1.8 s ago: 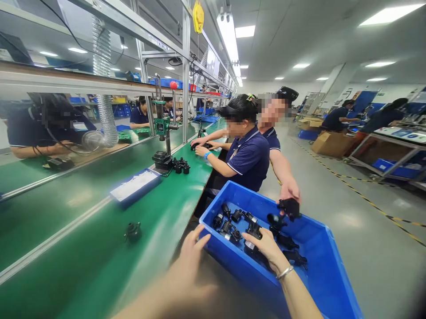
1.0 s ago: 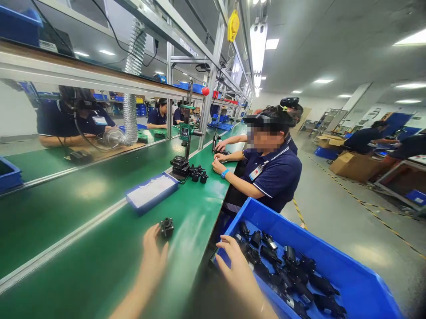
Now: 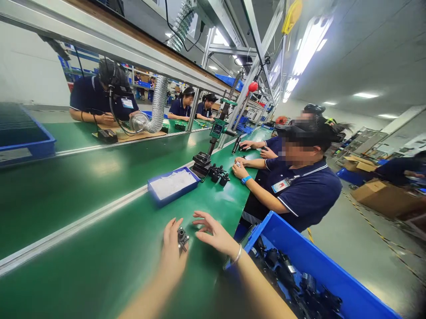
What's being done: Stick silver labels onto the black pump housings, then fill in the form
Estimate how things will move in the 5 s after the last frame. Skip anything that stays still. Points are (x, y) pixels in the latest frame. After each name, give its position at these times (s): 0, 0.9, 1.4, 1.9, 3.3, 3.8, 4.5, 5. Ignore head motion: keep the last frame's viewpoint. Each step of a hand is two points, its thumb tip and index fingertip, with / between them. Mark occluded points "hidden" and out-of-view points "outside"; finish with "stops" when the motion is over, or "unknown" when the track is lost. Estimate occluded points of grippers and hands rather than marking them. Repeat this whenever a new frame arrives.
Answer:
black pump housing: (182, 238) (184, 239) (183, 242) (183, 245) hidden (228, 175) hidden hidden
left hand: (184, 242)/(182, 221) (185, 241)/(184, 225) (185, 242)/(184, 226) (185, 243)/(184, 226) (188, 245)/(189, 227) (188, 244)/(189, 228) (188, 248)/(189, 231) (188, 250)/(187, 232)
right hand: (197, 235)/(195, 213) (204, 223)/(202, 221) stops

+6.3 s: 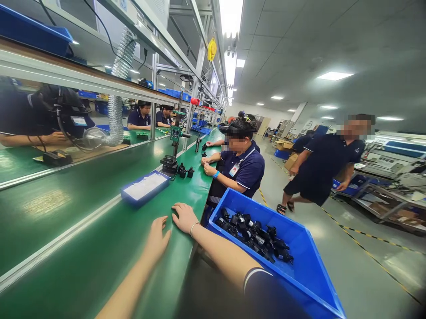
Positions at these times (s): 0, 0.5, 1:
left hand: (169, 229)/(168, 219) (169, 231)/(167, 220) (166, 252)/(165, 237)

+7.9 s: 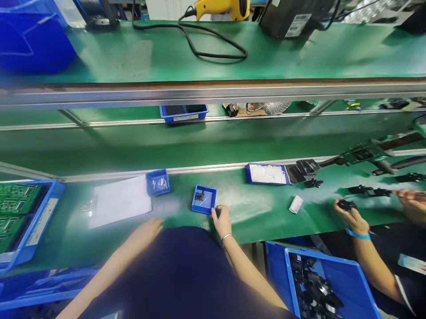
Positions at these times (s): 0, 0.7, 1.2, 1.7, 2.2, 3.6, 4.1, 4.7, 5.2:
bunch of small white plastic tubes: hidden hidden hidden hidden (226, 191) (206, 205) (207, 203) (207, 204) (205, 207)
left hand: (161, 226)/(164, 222) (163, 229)/(167, 224) (174, 232)/(176, 225) (186, 224)/(188, 219) (224, 195)/(220, 183) (211, 199)/(206, 201) (211, 198)/(207, 199) (210, 198)/(207, 198) (208, 201)/(206, 200)
right hand: (215, 209)/(217, 209) (250, 177)/(253, 175) (262, 174)/(264, 173) (265, 171)/(267, 172) (228, 194)/(226, 203) (258, 175)/(260, 179) (222, 197)/(222, 202) (215, 202)/(215, 206) (256, 172)/(260, 173)

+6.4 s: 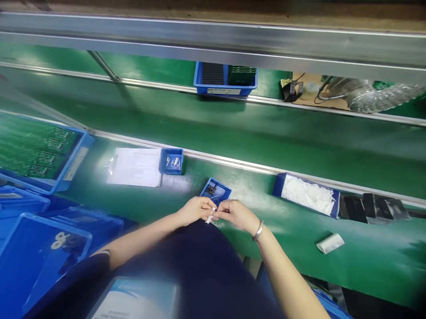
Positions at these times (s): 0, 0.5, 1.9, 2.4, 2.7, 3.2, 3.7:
bunch of small white plastic tubes: (210, 216) (204, 216) (203, 203) (202, 202) (193, 202) (191, 209) (192, 208)
left hand: (218, 213)/(215, 210) (210, 211)/(211, 208) (206, 201)/(208, 195) (203, 205)/(206, 198) (193, 203)/(197, 194) (189, 206)/(193, 198) (194, 205)/(197, 199)
right hand: (212, 213)/(218, 219) (207, 214)/(216, 213) (201, 208)/(199, 217) (200, 213)/(199, 219) unknown

